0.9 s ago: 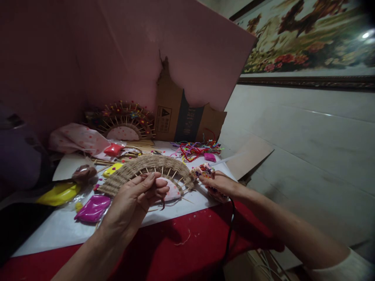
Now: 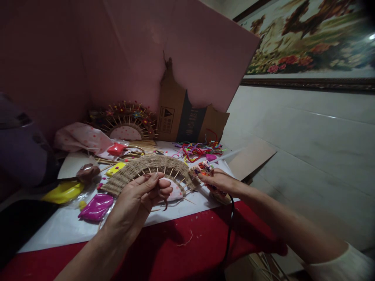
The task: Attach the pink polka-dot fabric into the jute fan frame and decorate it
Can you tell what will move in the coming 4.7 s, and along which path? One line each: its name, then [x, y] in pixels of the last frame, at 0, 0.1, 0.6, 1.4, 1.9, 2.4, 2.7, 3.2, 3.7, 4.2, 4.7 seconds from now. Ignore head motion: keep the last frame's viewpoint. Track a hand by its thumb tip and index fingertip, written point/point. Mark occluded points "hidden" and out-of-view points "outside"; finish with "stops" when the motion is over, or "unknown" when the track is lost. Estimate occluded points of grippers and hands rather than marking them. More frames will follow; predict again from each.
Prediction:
floral-patterned hot glue gun: [203, 171] [206, 171] [202, 169] [199, 163] [199, 162] [196, 160] [195, 159] [192, 157] [197, 160] [191, 156] [190, 159]
right hand: [197, 174]/[211, 187] [199, 175]/[212, 188] [196, 173]/[209, 185] [192, 167]/[205, 180] [193, 165]/[205, 178] [190, 163]/[202, 177] [189, 162]/[201, 176] [184, 161]/[197, 173] [190, 165]/[203, 178] [184, 161]/[197, 174] [183, 163]/[198, 175]

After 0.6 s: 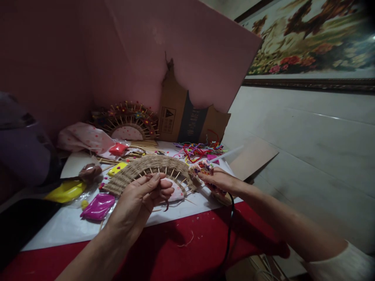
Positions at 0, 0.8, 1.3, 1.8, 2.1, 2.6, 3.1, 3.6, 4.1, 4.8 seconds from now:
floral-patterned hot glue gun: [203, 169] [200, 163] [200, 162] [198, 161] [196, 160] [193, 157] [198, 160] [192, 157] [191, 159] [193, 162]
right hand: [197, 173]/[210, 186] [193, 168]/[206, 181] [194, 166]/[206, 178] [191, 164]/[203, 177] [190, 163]/[202, 177] [185, 162]/[198, 173] [191, 165]/[203, 179] [185, 162]/[198, 174] [184, 163]/[199, 176] [186, 168]/[200, 182]

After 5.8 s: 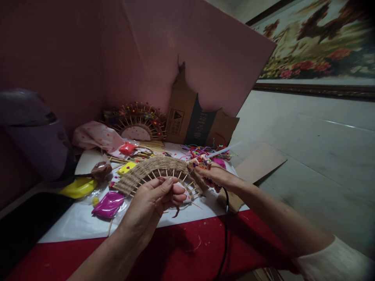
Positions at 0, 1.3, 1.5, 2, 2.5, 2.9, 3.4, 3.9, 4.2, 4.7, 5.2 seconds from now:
floral-patterned hot glue gun: [202, 163] [197, 165] [199, 165] [198, 165] [194, 163] [192, 161] [190, 159] [188, 157] [189, 156] [191, 155] [187, 154]
left hand: [176, 181]/[178, 181] [177, 180]/[180, 182] [177, 181]/[180, 183] [176, 180]/[180, 183] [180, 182]/[180, 185] [182, 183]/[182, 186] stops
right hand: [194, 168]/[206, 182] [190, 170]/[204, 185] [192, 171]/[206, 186] [192, 170]/[206, 186] [187, 168]/[202, 182] [186, 168]/[199, 181] [182, 166]/[197, 178] [180, 163]/[195, 176] [181, 161]/[194, 174] [183, 159]/[196, 172] [179, 159]/[194, 172]

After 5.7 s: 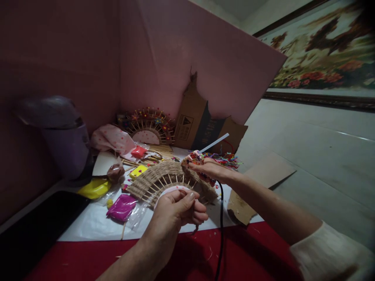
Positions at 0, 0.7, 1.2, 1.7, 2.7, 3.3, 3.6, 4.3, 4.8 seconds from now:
floral-patterned hot glue gun: [195, 158] [199, 159] [190, 158] [187, 158] [195, 157] [191, 158] [190, 158] [188, 160] [190, 163]
right hand: [187, 164]/[202, 177] [191, 164]/[205, 178] [185, 164]/[198, 176] [181, 164]/[197, 177] [189, 163]/[197, 172] [186, 163]/[196, 174] [185, 163]/[195, 175] [183, 165]/[194, 177] [182, 168]/[194, 179]

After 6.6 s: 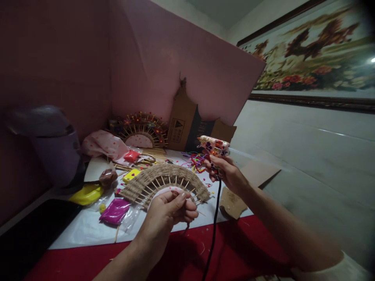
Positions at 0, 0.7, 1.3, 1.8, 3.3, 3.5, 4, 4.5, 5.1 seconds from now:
floral-patterned hot glue gun: [214, 147] [239, 200] [249, 193] stops
strand of jute twine: [188, 224] [186, 215] [198, 198] [199, 179] [203, 173] [203, 173] [201, 173] [199, 172] [198, 172]
left hand: [191, 192]/[191, 197] [180, 187]/[183, 186] [191, 175]/[194, 171] [203, 169]/[201, 166] [198, 164]/[200, 161] [198, 164]/[200, 161] [203, 166]/[199, 163] [200, 166]/[196, 163] [199, 166]/[195, 164]
right hand: [209, 158]/[211, 168] [241, 211]/[242, 204] [200, 202]/[195, 190] [204, 184]/[203, 179] [203, 177]/[204, 176] [203, 178]/[205, 176] [203, 179]/[206, 177] [200, 176]/[201, 174] [200, 176]/[200, 174]

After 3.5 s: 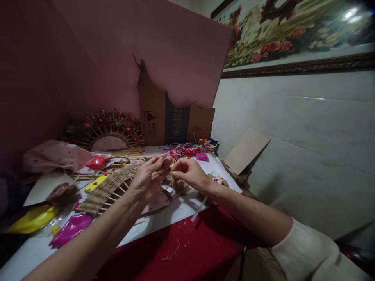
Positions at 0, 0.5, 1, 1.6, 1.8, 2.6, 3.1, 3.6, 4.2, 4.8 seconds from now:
strand of jute twine: [171, 169] [171, 168] [170, 167] [170, 167] [170, 166] [171, 171] [171, 170] [169, 168] [167, 168] [161, 167]
right hand: [172, 174]/[174, 171] [176, 174]/[178, 171] [175, 170]/[175, 168] [175, 171]/[174, 169] [179, 167]/[176, 166] [185, 180]/[178, 178] [187, 182]/[181, 183] [183, 177]/[173, 176] [179, 174]/[170, 172] [171, 174]/[164, 171]

